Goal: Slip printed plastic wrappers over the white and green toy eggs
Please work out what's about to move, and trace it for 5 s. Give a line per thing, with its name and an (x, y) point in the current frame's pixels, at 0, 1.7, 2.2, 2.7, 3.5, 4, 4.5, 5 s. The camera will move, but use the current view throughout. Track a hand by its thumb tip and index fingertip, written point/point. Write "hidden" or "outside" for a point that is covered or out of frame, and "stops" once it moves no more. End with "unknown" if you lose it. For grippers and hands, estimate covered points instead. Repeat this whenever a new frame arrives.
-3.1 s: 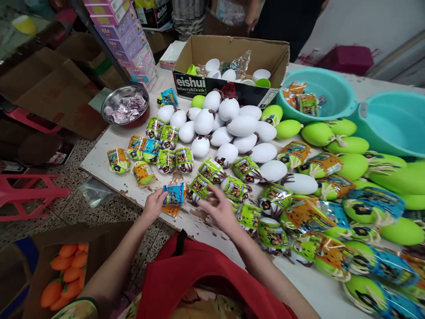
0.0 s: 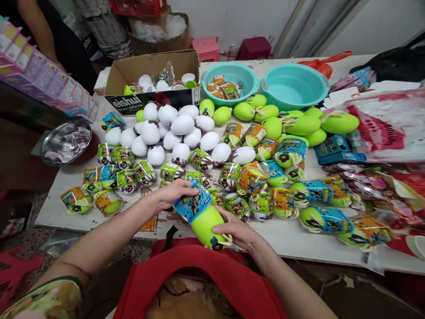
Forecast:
blue printed wrapper: (193, 203) hidden hidden hidden hidden (322, 164) stops
green toy egg: (208, 225) hidden hidden hidden hidden (318, 172) stops
orange printed wrapper: (149, 222) (149, 222) (145, 212) (134, 219) (131, 218) (176, 188) (219, 160) (239, 141)
left hand: (202, 192)/(201, 196) (146, 194)/(145, 194) (142, 208)/(137, 213) (127, 216)/(130, 217) (131, 211)/(131, 218) (169, 179)/(172, 185) (215, 158)/(216, 148) (233, 135)/(238, 134)

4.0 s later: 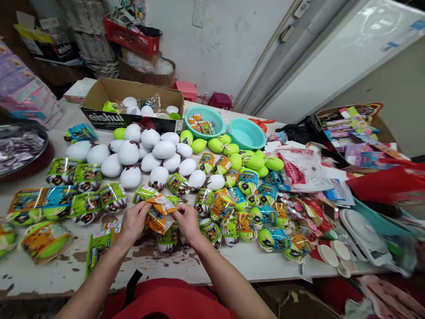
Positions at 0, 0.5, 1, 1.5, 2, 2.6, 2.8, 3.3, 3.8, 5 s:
orange printed wrapper: (160, 214) (196, 193) (207, 183) (194, 178) (197, 197) (161, 218) (155, 220) (164, 237) (171, 239) hidden
green toy egg: (254, 162) (254, 162) (254, 162) (257, 158) (231, 189) (189, 225) (181, 226) (173, 249) (172, 264) hidden
left hand: (151, 204)/(152, 211) (199, 185)/(199, 175) (214, 167)/(217, 166) (202, 165)/(199, 163) (205, 180)/(207, 177) (162, 205)/(167, 200) (155, 205)/(158, 204) (171, 223)/(172, 228) (168, 259)/(177, 237) (115, 208)/(113, 218)
right hand: (172, 208)/(173, 214) (209, 186)/(210, 191) (224, 173)/(222, 177) (253, 160)/(257, 151) (237, 196)/(238, 176) (199, 221)/(188, 216) (185, 230)/(178, 214) (171, 256)/(166, 226) (182, 257)/(176, 234) unknown

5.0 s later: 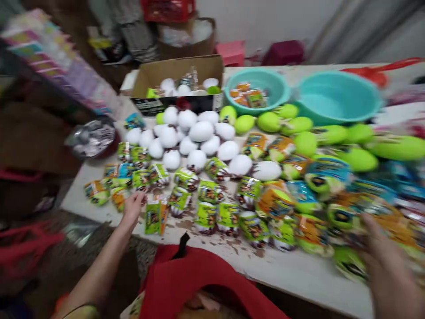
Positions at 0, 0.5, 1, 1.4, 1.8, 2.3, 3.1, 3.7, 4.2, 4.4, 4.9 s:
green printed wrapper: (153, 218) (142, 222) (140, 221) (178, 232) (188, 223) (204, 185) (204, 184) (186, 198) (175, 209) (182, 217) (182, 219)
white toy egg with brown claw: (266, 171) (266, 171) (266, 171) (266, 171) (266, 171) (266, 171) (245, 189) (215, 209) (199, 222) (193, 226) (191, 231)
left hand: (153, 189)/(153, 198) (140, 217)/(141, 218) (139, 218)/(136, 225) (176, 220)/(169, 227) (182, 203)/(175, 212) (204, 178)/(207, 175) (203, 175)/(203, 176) (189, 187)/(190, 186) (183, 200)/(186, 203) (188, 208)/(189, 211) (188, 207)/(190, 205)

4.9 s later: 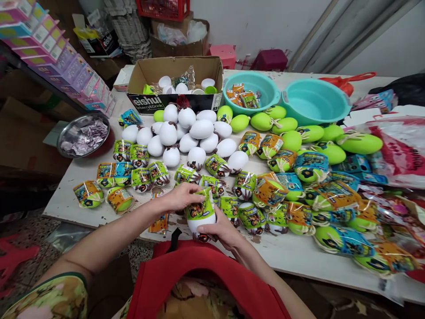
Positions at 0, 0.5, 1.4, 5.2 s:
green printed wrapper: (200, 208) (202, 211) (218, 217) hidden
white toy egg with brown claw: (202, 222) (203, 222) (216, 211) hidden
left hand: (206, 197)/(205, 195) (198, 223)/(203, 211) (213, 225)/(217, 211) unknown
right hand: (200, 229)/(201, 205) (203, 235)/(211, 199) (223, 230)/(217, 212) unknown

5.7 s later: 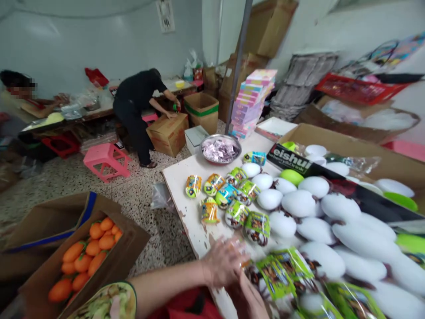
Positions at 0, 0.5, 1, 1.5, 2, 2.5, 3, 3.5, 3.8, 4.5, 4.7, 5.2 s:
orange printed wrapper: (231, 259) (231, 259) (229, 264) (226, 262) (224, 259) (249, 271) outside outside outside outside outside outside
left hand: (242, 278)/(248, 256) (242, 300)/(237, 307) (228, 255)/(223, 257) (221, 250)/(220, 252) (217, 241)/(219, 243) (255, 262)/(251, 261) (351, 318)/(344, 307) outside outside outside outside outside
right hand: (236, 269)/(232, 261) outside outside outside (245, 272)/(237, 263) (265, 279)/(256, 281) outside outside unknown

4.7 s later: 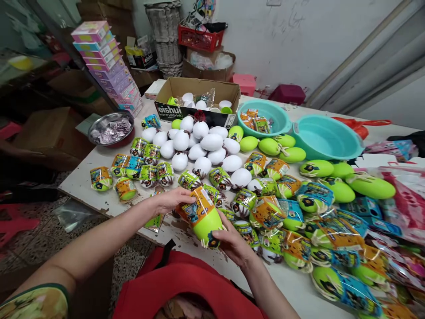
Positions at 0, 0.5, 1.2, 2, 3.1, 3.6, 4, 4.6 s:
orange printed wrapper: (197, 206) (199, 203) (203, 208) (205, 238) (288, 189) stops
green toy egg: (208, 227) (206, 218) (207, 226) (208, 226) (286, 202) stops
green printed wrapper: (155, 222) (155, 222) (155, 222) (155, 222) (155, 222) (162, 211) (159, 205) (164, 194)
left hand: (200, 200)/(202, 204) (202, 192)/(201, 196) (202, 215)/(204, 204) (204, 248)/(213, 227) (141, 204)/(143, 207) (154, 202)/(155, 208) (151, 199)/(156, 198) (159, 192)/(159, 187)
right hand: (214, 230)/(207, 209) (211, 228)/(208, 200) (210, 235)/(211, 211) (210, 252)/(207, 225) unknown

